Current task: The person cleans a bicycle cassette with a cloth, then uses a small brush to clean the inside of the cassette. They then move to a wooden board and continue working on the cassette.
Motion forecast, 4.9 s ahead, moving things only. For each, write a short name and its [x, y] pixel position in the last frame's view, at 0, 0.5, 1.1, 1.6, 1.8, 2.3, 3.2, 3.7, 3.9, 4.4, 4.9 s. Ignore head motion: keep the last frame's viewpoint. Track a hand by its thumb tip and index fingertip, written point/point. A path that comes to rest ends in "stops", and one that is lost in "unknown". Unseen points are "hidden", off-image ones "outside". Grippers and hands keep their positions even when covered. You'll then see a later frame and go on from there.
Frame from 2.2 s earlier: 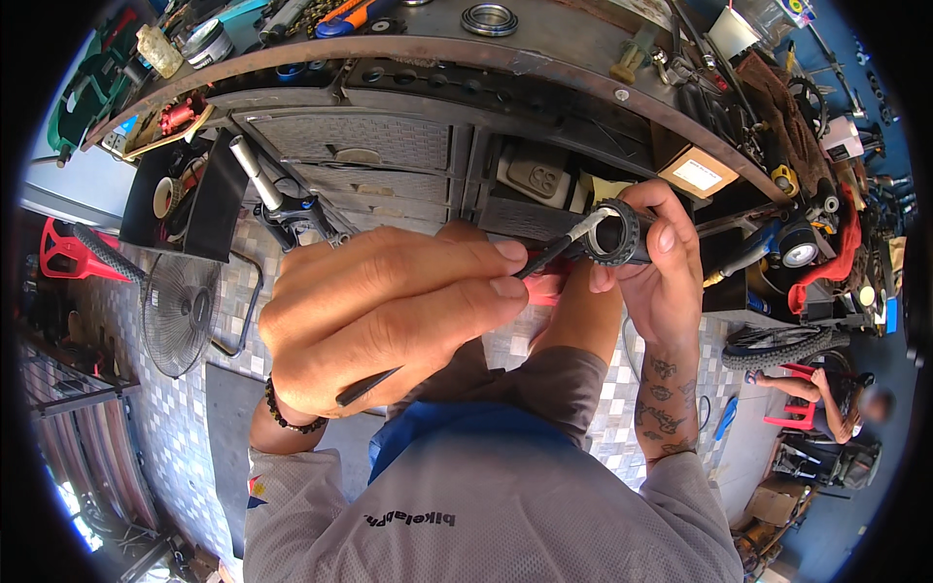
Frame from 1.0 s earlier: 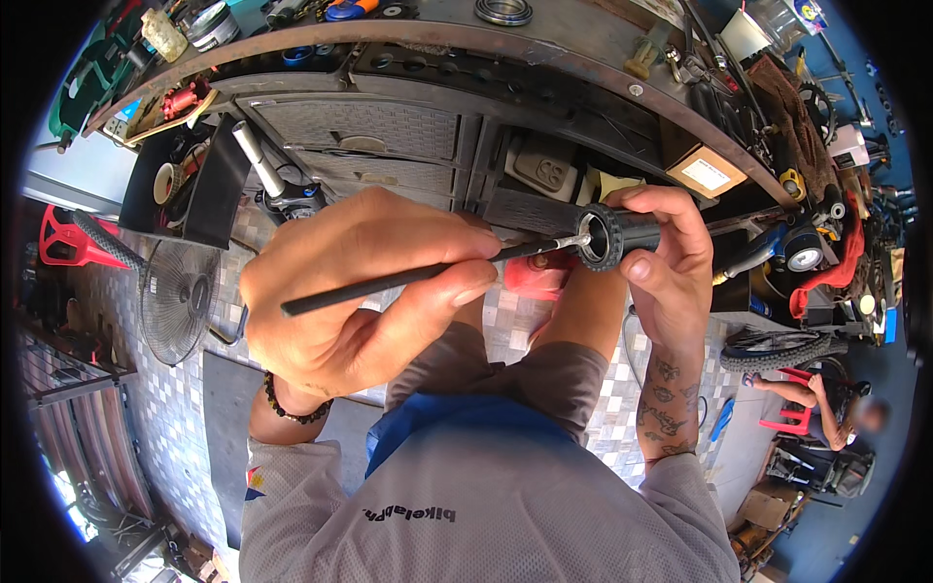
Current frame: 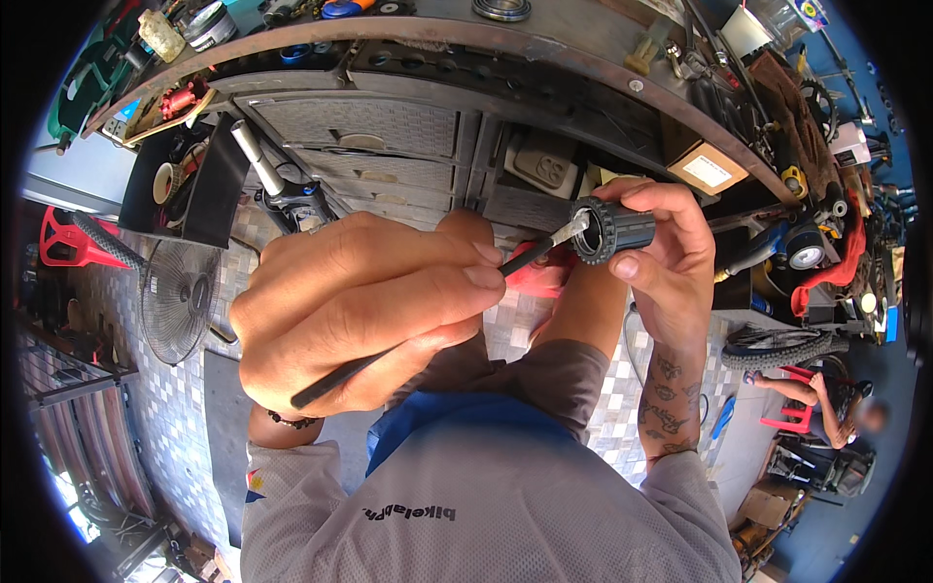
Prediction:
thin black brush: [445, 309] [429, 308] [406, 256] [411, 305] [456, 327] [488, 318] [472, 323] [466, 325] [443, 322] [419, 247] [433, 268]
left hand: [485, 336]/[468, 278] [473, 323]/[465, 276] [438, 268]/[431, 225] [441, 307]/[436, 268] [484, 338]/[487, 307] [501, 333]/[501, 322] [515, 336]/[501, 296] [515, 331]/[493, 288] [496, 325]/[476, 280] [462, 258]/[453, 231] [478, 275]/[472, 240]
right hand: [609, 270]/[627, 200] [609, 272]/[627, 202] [603, 276]/[625, 208] [608, 258]/[617, 200] [619, 255]/[626, 195] [610, 262]/[631, 197] [596, 271]/[621, 221] [595, 270]/[619, 227] [596, 270]/[619, 234] [598, 268]/[618, 242] [600, 267]/[620, 231]

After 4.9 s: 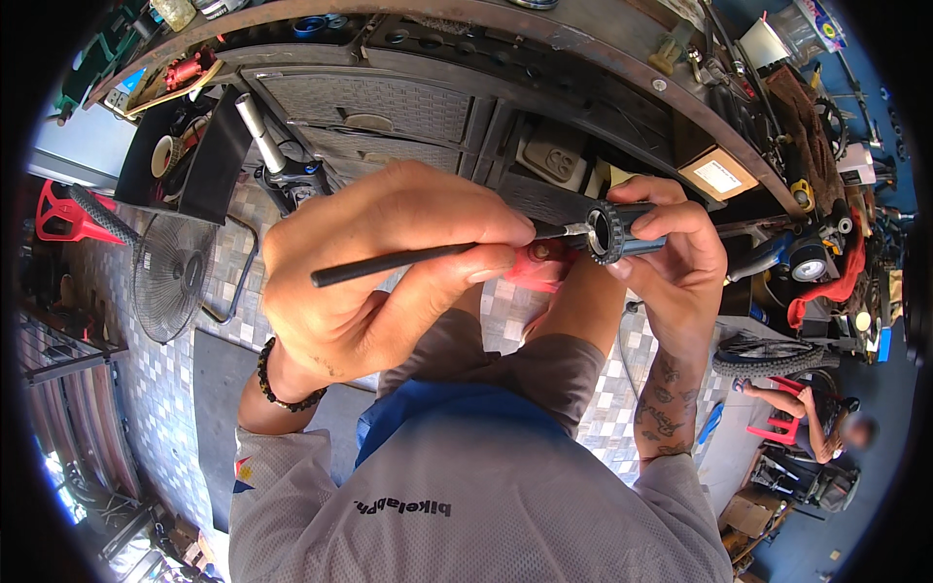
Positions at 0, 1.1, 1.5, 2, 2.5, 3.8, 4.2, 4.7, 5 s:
dark splined freehub body: [624, 232] [639, 218] [637, 222] [628, 225] [617, 241] [636, 236] [641, 235] [642, 237] [630, 240]
thin black brush: [452, 251] [503, 309] [492, 292] [463, 287] [443, 250] outside [190, 0] hidden hidden
left hand: [499, 261]/[495, 223] [511, 330]/[520, 313] [513, 315]/[519, 284] [502, 296]/[500, 252] [484, 264]/[473, 233] outside [187, 5]/outside [122, 56]/[119, 61] [384, 251]/[422, 213]
right hand: [612, 263]/[636, 227] [660, 246]/[645, 179] [650, 252]/[645, 185] [622, 267]/[641, 203] [606, 275]/[636, 249] [637, 277]/[677, 214] [642, 284]/[677, 209] [647, 285]/[667, 201] [631, 288]/[655, 200]

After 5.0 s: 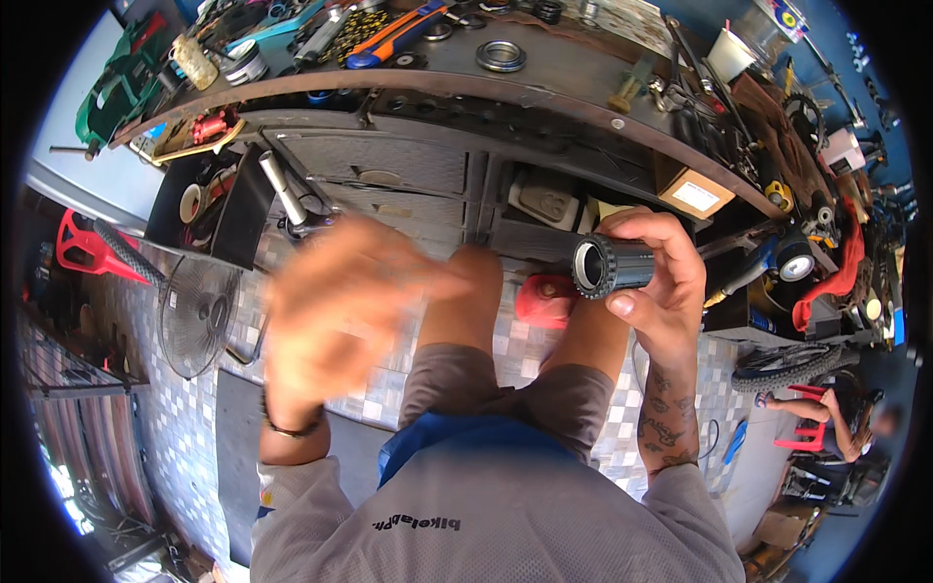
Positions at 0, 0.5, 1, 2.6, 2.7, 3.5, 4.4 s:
dark splined freehub body: [611, 267] [598, 290] [590, 276] [582, 73] stops
orange and blue utility knife: [394, 35] [394, 35] [394, 35] [394, 35] [394, 35] [387, 37] [420, 252]
left hand: [391, 284]/[417, 255] [504, 315]/[553, 290] [448, 284]/[467, 277] [485, 348]/[511, 342] [484, 354]/[512, 349] [478, 335]/[512, 334] [426, 268]/[442, 250]
right hand: [603, 306]/[616, 227] [591, 327]/[598, 257] [585, 306]/[601, 239] outside outside [418, 48]/[386, 33] [461, 211]/[422, 219]

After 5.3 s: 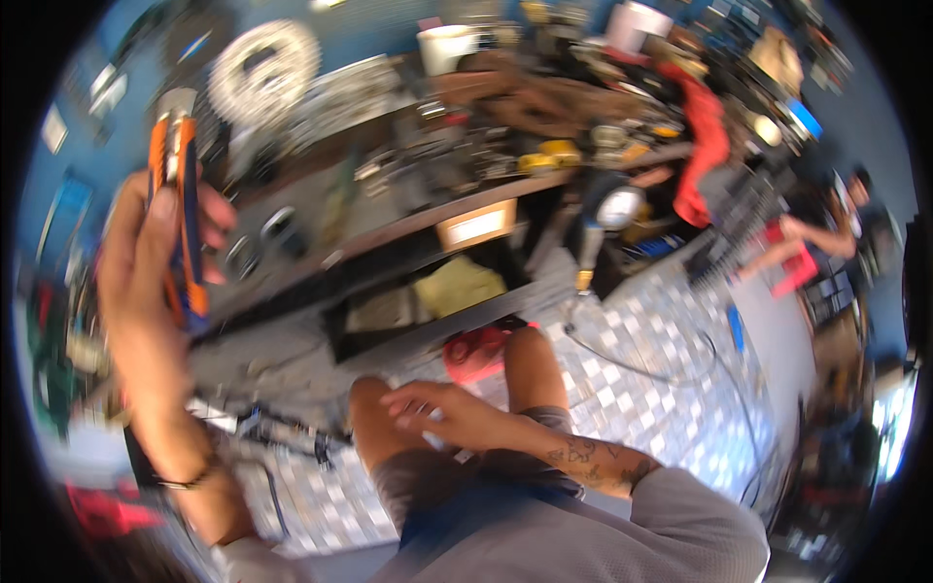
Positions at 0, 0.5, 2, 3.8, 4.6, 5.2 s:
left hand: [159, 207]/[188, 184] [354, 79]/[348, 67] [847, 451]/[845, 452] unknown
right hand: [405, 420]/[390, 403] [565, 400]/[559, 385] [794, 565]/[784, 567] unknown

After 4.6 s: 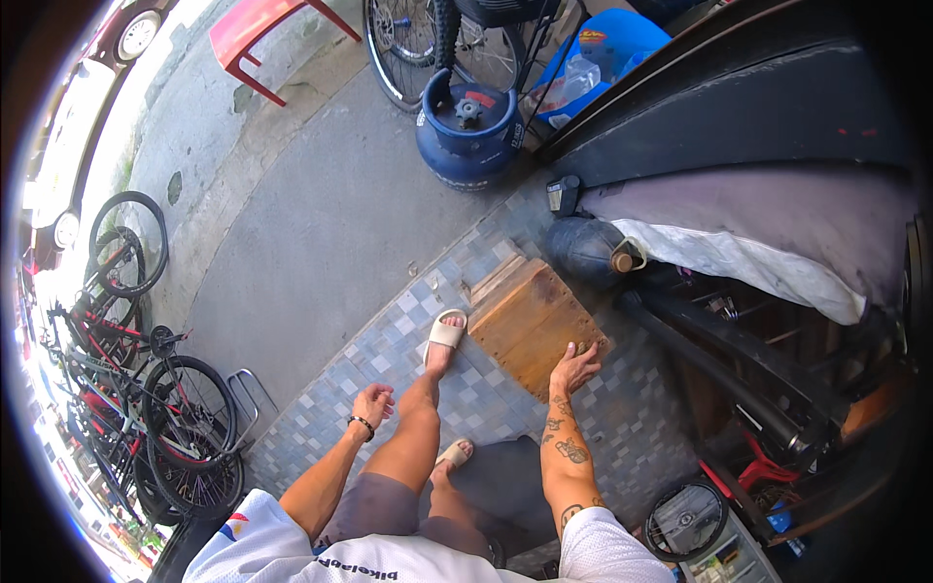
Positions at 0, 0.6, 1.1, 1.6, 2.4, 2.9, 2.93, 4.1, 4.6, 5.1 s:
wide plank-top wooden stool: [535, 326] [535, 326] [534, 329] [516, 379] [367, 582] outside outside outside outside outside
left hand: [387, 392]/[392, 391] [405, 359]/[410, 359] [479, 289]/[470, 284] [475, 316]/[470, 312] [425, 582]/[417, 575] outside outside outside outside outside
right hand: [568, 349]/[597, 344] [552, 155]/[553, 157] [614, 328]/[616, 337] [576, 440]/[558, 430] outside outside outside outside outside outside

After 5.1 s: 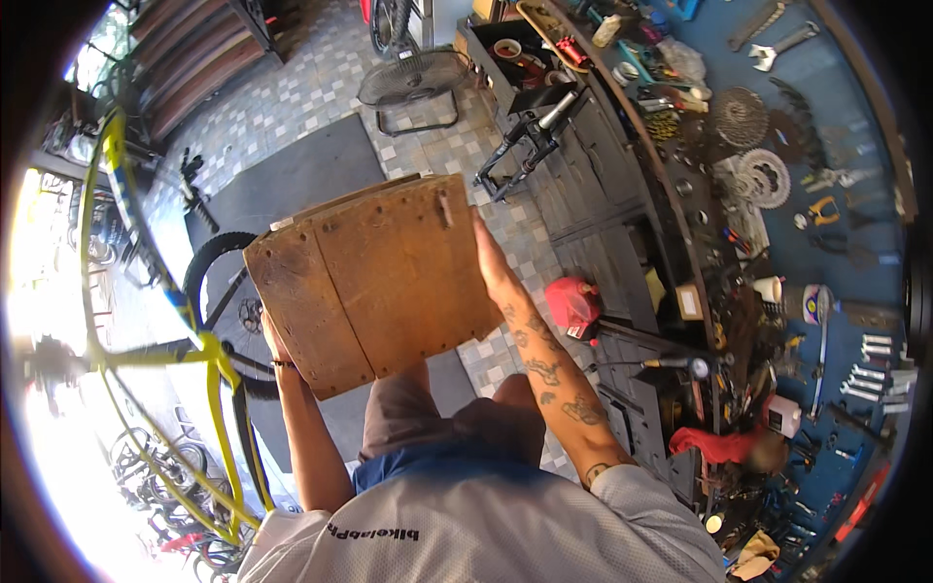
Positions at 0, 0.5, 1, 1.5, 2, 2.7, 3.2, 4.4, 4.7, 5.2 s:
dark splined freehub body: hidden hidden hidden hidden hidden [699, 219] [699, 219] [541, 238] [453, 207] [428, 211]
wide plank-top wooden stool: [376, 284] [430, 222] [439, 206] stops
small reddish wooden stool: [471, 314] [471, 314] [471, 314] [471, 314] [493, 362] hidden hidden hidden hidden hidden
left hand: [279, 299]/[288, 286] [366, 241]/[380, 239] [375, 231]/[388, 230] [377, 271]/[385, 280] [463, 276]/[461, 278] [455, 250]/[458, 230] [460, 255]/[488, 240] [515, 243]/[509, 231] [444, 209]/[439, 203] [423, 209]/[409, 205]
right hand: [478, 212]/[450, 215] [480, 191]/[470, 198] [483, 181]/[477, 192] [469, 289]/[482, 295] [455, 359]/[455, 360] [468, 260]/[458, 262] [523, 282]/[529, 265] [535, 247]/[548, 213] [712, 186]/[717, 179] [739, 209]/[739, 196]

